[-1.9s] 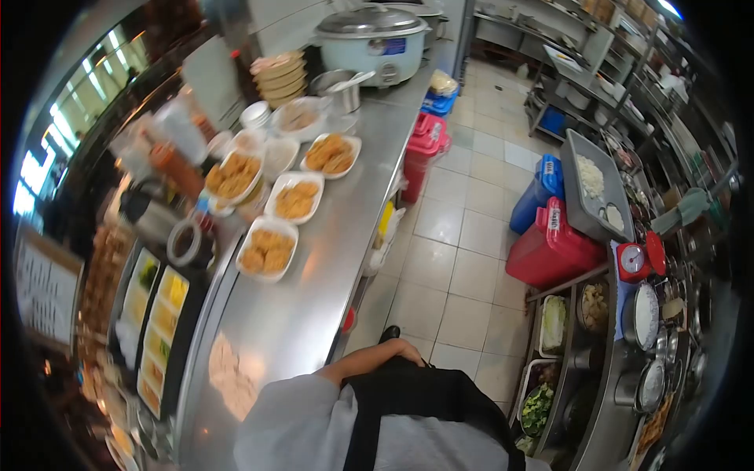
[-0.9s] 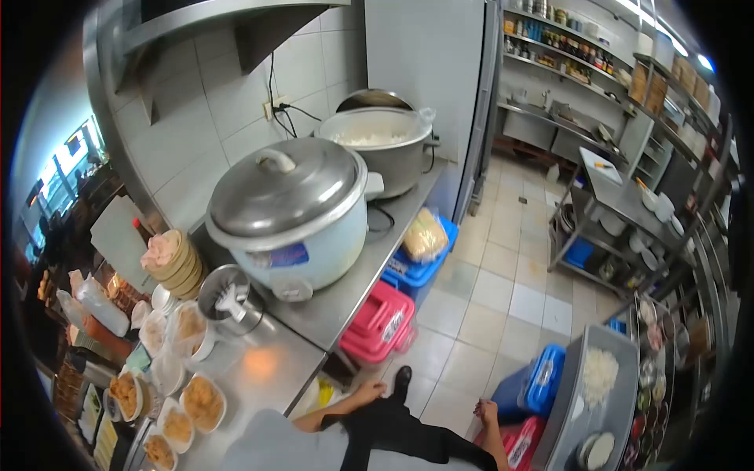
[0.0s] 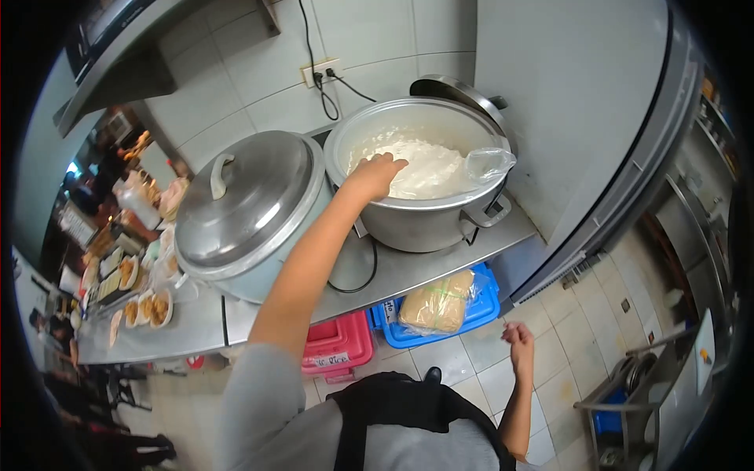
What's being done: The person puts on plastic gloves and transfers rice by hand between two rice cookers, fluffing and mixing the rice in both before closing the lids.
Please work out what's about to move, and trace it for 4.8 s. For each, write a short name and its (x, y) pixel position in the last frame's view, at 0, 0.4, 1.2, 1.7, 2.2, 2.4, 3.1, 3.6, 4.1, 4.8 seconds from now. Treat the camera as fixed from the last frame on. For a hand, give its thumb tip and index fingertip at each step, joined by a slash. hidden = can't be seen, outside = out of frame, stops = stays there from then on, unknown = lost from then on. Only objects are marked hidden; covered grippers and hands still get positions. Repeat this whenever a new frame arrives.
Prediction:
left hand: (379, 180)/(400, 167) (392, 149)/(391, 140) (365, 148)/(382, 146) (333, 131)/(383, 118) (441, 175)/(437, 162) (454, 176)/(454, 161) (354, 153)/(359, 152) (357, 155)/(360, 161) (349, 154)/(350, 155) (350, 153)/(350, 157)
right hand: (510, 325)/(504, 328) (467, 259)/(468, 245) (367, 211)/(358, 196) (443, 189)/(439, 182) (464, 121)/(443, 131) (464, 136)/(430, 131) (404, 118)/(399, 133) (391, 203)/(381, 190) (384, 205)/(365, 193) (376, 206)/(368, 204)

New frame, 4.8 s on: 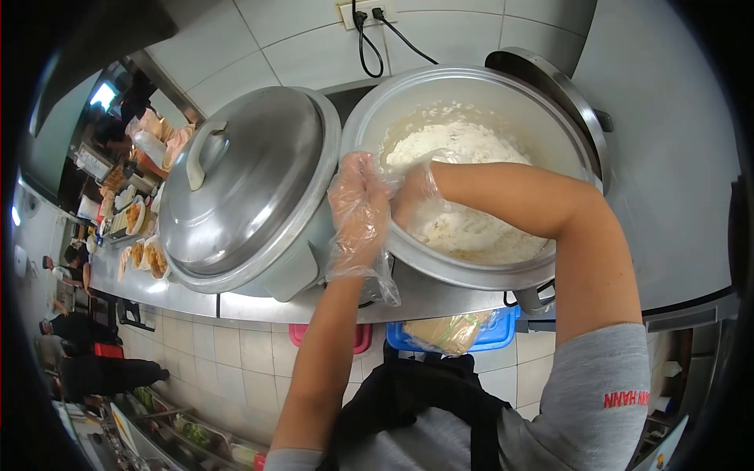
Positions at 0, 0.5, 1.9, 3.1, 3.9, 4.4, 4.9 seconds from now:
large clump of cooked rice: hidden hidden (451, 153) (472, 159) (480, 237) (474, 229) (470, 165)
left hand: (371, 161)/(371, 162) (368, 166)/(369, 165) (477, 191)/(452, 145) (486, 188)/(443, 125) (460, 260)/(436, 233) (463, 258)/(433, 228) (483, 136)/(408, 110)
right hand: (400, 234)/(392, 218) (470, 260)/(445, 233) (469, 155)/(481, 140) (480, 116)/(467, 138) (449, 199)/(452, 206) (442, 182)/(437, 217) (487, 118)/(453, 145)

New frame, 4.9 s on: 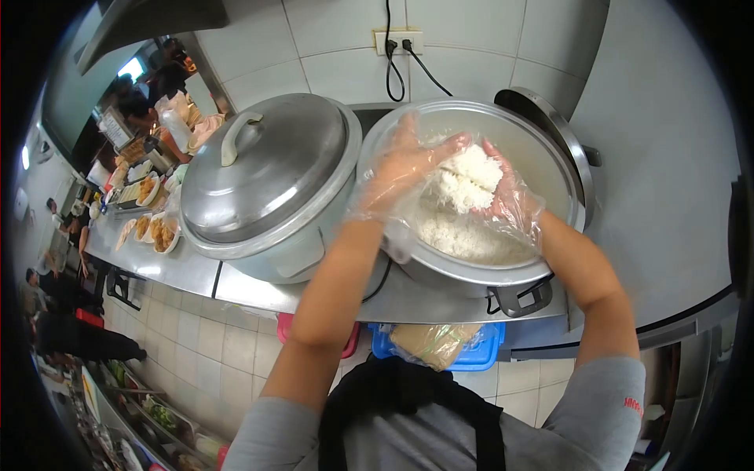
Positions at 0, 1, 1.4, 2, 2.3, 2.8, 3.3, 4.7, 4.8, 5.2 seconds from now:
domed steel rice cooker lid with white handle: (263, 167) (264, 165) (260, 149) (284, 120) (288, 115) (233, 135) stops
large clump of cooked rice: (467, 178) (513, 128) (516, 131) (514, 134) (508, 134) (503, 132) (278, 136) (239, 185) (243, 178) (228, 179)
left hand: (476, 148)/(422, 127) (260, 131)/(244, 119) (232, 123)/(227, 120) (267, 96)/(259, 91) (272, 98)/(264, 93) (361, 44)/(347, 23) (296, 151)/(279, 103) (229, 166)/(223, 162) (227, 167)/(220, 165) (225, 194)/(221, 179)
right hand: (485, 142)/(456, 164) (539, 122)/(498, 112) (541, 123)/(504, 111) (541, 129)/(506, 120) (536, 123)/(504, 118) (529, 124)/(496, 119) (274, 104)/(273, 113) (232, 182)/(249, 179) (240, 183)/(260, 173) (242, 188)/(252, 161)

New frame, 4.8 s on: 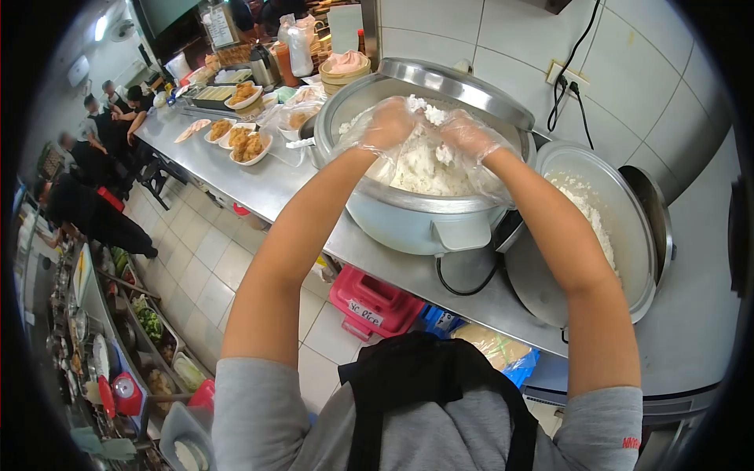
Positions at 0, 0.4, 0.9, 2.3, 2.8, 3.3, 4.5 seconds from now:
left hand: (420, 111)/(402, 104) (412, 137)/(400, 118) (405, 189)/(406, 177) (399, 140)/(397, 132) (389, 185)/(385, 176) (399, 126)/(400, 123) (395, 164)/(401, 144)
right hand: (427, 133)/(445, 135) (446, 141)/(453, 120) (428, 195)/(419, 167) (440, 178)/(432, 142) (468, 198)/(450, 159) (429, 146)/(437, 132) (422, 184)/(413, 156)

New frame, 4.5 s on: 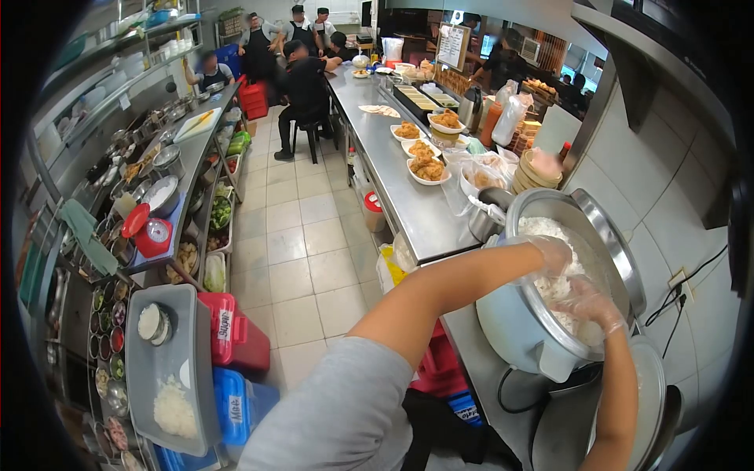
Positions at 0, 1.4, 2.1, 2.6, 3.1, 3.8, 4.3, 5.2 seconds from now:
left hand: (547, 280)/(559, 268) (566, 254)/(568, 252) (565, 265)/(566, 258) (605, 221)/(589, 194) (605, 202)/(593, 188) (618, 295)/(615, 289) (593, 231)/(595, 219) (601, 410)/(600, 408)
right hand: (559, 309)/(564, 284) (580, 298)/(583, 284) (589, 303)/(592, 284) (586, 274)/(583, 276) (608, 276)/(607, 260) (681, 242)/(668, 216) (571, 290)/(571, 286) (594, 470)/(605, 458)

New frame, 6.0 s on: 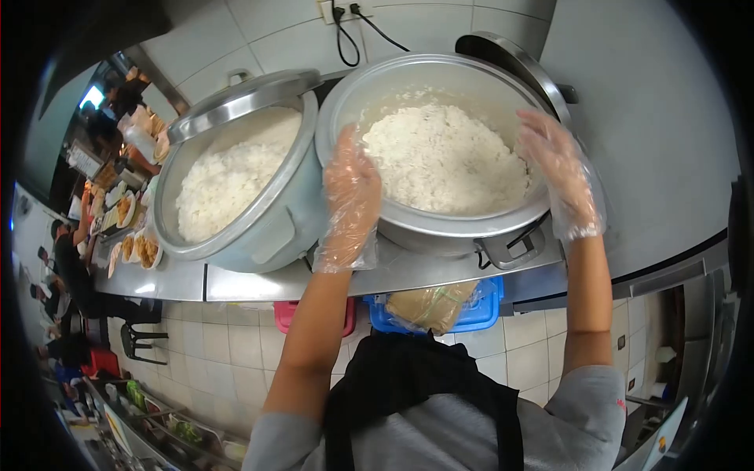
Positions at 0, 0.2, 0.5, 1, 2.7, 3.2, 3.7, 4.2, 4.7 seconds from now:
small handful of cooked rice: hidden hidden hidden hidden (450, 105) (440, 90) (435, 94) (429, 92) (227, 133)
left hand: (361, 156)/(353, 127) (360, 159)/(355, 129) (354, 159)/(356, 133) (366, 166)/(359, 130) (358, 161)/(357, 134) (356, 160)/(360, 135) (358, 162)/(359, 135) (359, 168)/(354, 146) (368, 173)/(366, 152)
right hand: (526, 131)/(524, 116) (487, 117)/(490, 103) (445, 103)/(456, 101) (455, 109)/(454, 100) (452, 106)/(444, 103) (446, 65)/(435, 79) (434, 91)/(429, 84) (425, 92)/(423, 85) (215, 138)/(233, 126)

